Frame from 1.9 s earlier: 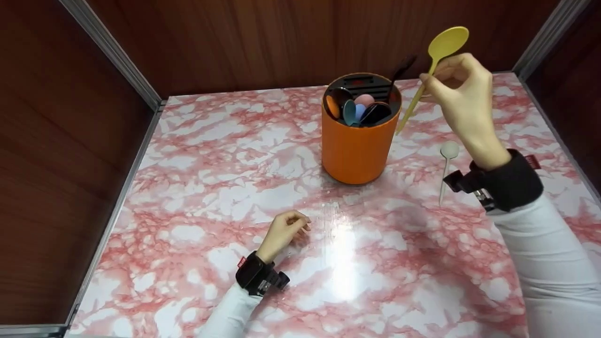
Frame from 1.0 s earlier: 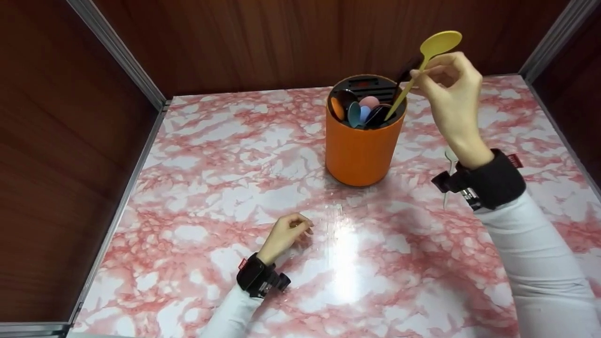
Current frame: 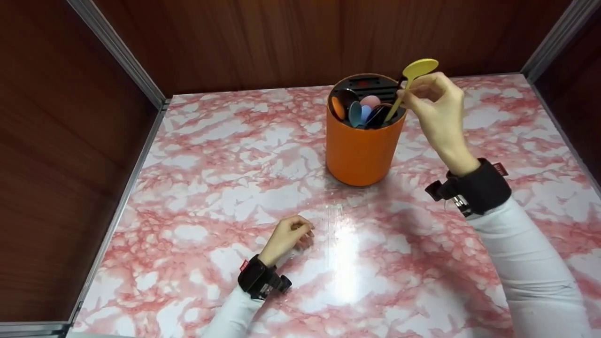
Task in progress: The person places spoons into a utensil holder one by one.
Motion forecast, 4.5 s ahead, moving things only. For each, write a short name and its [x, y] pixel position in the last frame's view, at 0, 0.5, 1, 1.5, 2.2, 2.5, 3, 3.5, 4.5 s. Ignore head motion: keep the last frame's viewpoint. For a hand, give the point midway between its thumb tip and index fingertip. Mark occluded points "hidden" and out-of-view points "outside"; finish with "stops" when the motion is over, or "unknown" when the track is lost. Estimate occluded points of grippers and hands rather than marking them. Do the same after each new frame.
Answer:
yellow plastic spoon: [398, 102] [394, 110] [392, 113] [386, 119] stops
right hand: [408, 87] [403, 96] [403, 102] [417, 108] [445, 120] [452, 124] [454, 135] [458, 148] [459, 161]

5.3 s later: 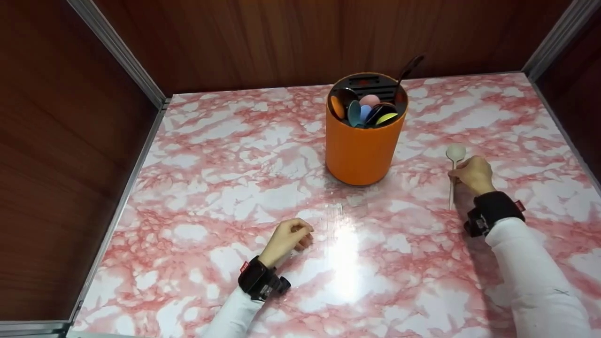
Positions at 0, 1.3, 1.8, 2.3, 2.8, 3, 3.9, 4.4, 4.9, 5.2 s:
white plastic spoon: [454, 172] [451, 169] [456, 158] [462, 144] [461, 132] [461, 126] [450, 106] [449, 87] [441, 68] [431, 63]
right hand: [457, 168] [454, 165] [460, 153] [464, 140] [463, 130] [462, 125] [452, 106] [450, 88] [442, 69] [433, 60]

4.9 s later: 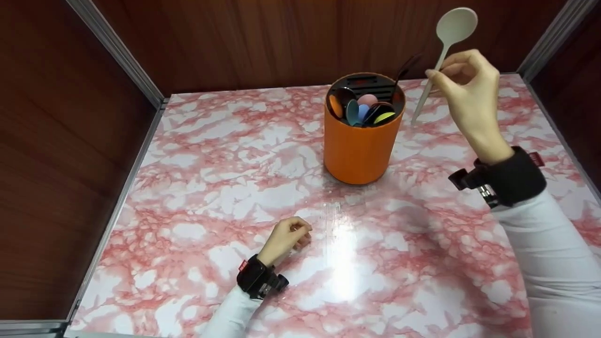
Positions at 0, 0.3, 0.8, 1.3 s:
white plastic spoon: [438, 67] [427, 62] [415, 60] hidden
right hand: [438, 68] [430, 60] [418, 57] unknown

